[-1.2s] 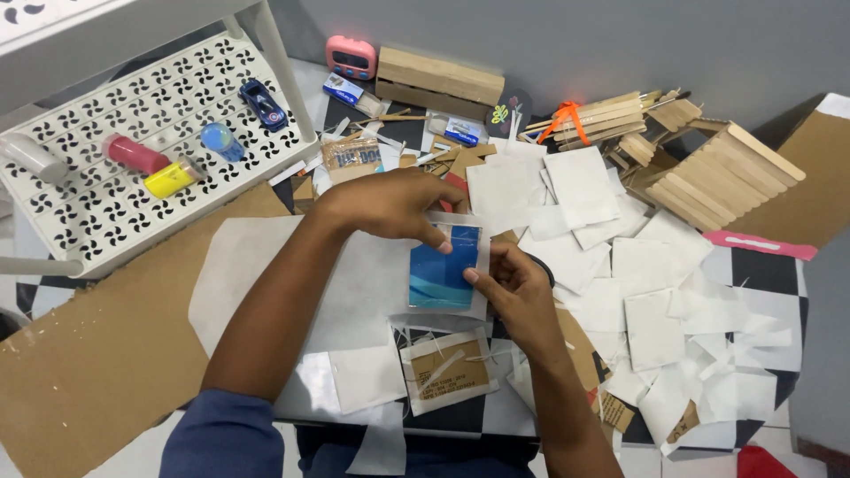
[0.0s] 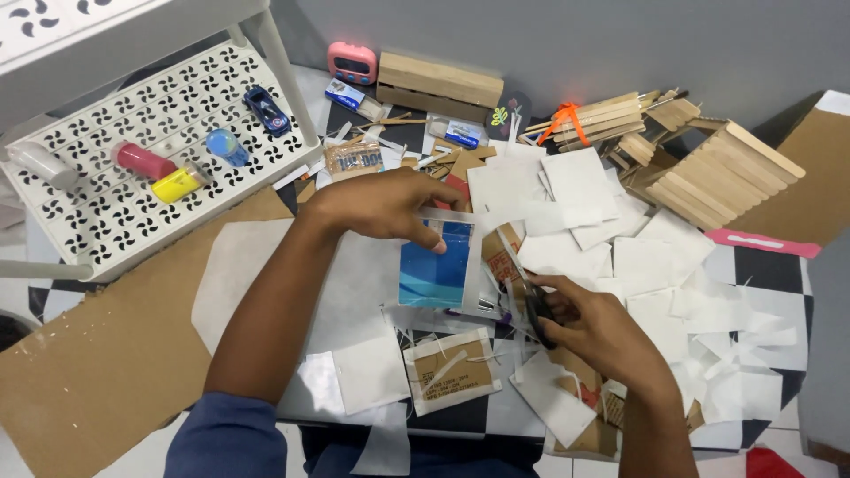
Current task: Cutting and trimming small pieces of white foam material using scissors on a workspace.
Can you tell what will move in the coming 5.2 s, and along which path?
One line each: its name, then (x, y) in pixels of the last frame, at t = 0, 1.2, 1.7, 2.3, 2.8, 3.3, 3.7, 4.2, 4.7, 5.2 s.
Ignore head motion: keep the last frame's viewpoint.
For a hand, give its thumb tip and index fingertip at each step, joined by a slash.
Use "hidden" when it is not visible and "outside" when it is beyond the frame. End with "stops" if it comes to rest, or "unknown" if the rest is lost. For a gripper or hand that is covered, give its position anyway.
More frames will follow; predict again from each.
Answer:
blue card backed with white foam sheet: (437, 264) (438, 263) (437, 263) (434, 264) (422, 243) (420, 244) stops
black-handled scissors: (527, 291) (494, 280) (489, 283) (488, 278) (498, 332) (478, 352) (470, 346) (471, 340) (471, 336) (468, 331)
left hand: (443, 249)/(470, 213) (445, 248)/(469, 215) (442, 249)/(466, 216) (440, 248)/(461, 217) (428, 227)/(450, 202) (425, 227)/(437, 204) stops
right hand: (539, 327)/(527, 277) (485, 323)/(484, 276) (479, 329)/(481, 278) (475, 316)/(484, 280) (494, 386)/(474, 335) (468, 404)/(456, 345) (456, 400)/(454, 341) (451, 395)/(454, 339) (444, 384)/(456, 338) (438, 381)/(452, 333)

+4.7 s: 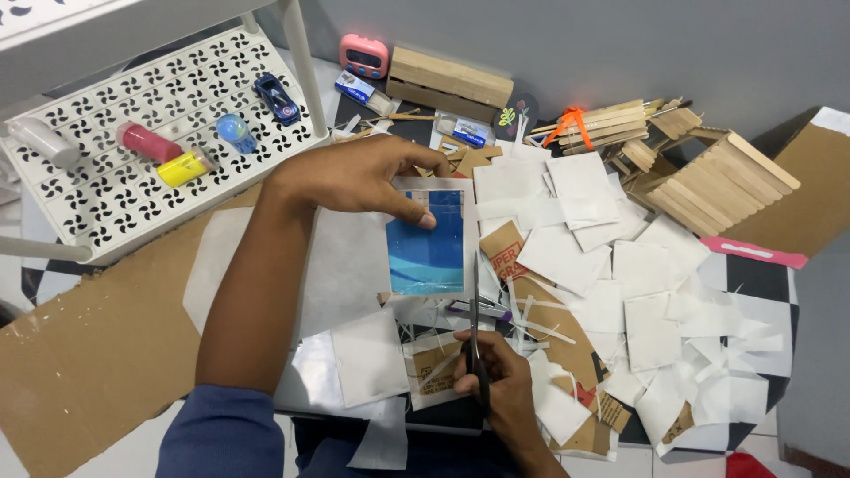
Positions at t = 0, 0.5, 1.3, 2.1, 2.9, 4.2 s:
black-handled scissors: (474, 335) (471, 329) (470, 320) (467, 309) (466, 299) (486, 275)
right hand: (445, 381)/(457, 336) (440, 378)/(454, 332) (439, 366)/(452, 324) (438, 355)/(450, 315) (439, 346)/(448, 302) (452, 326)/(472, 269)

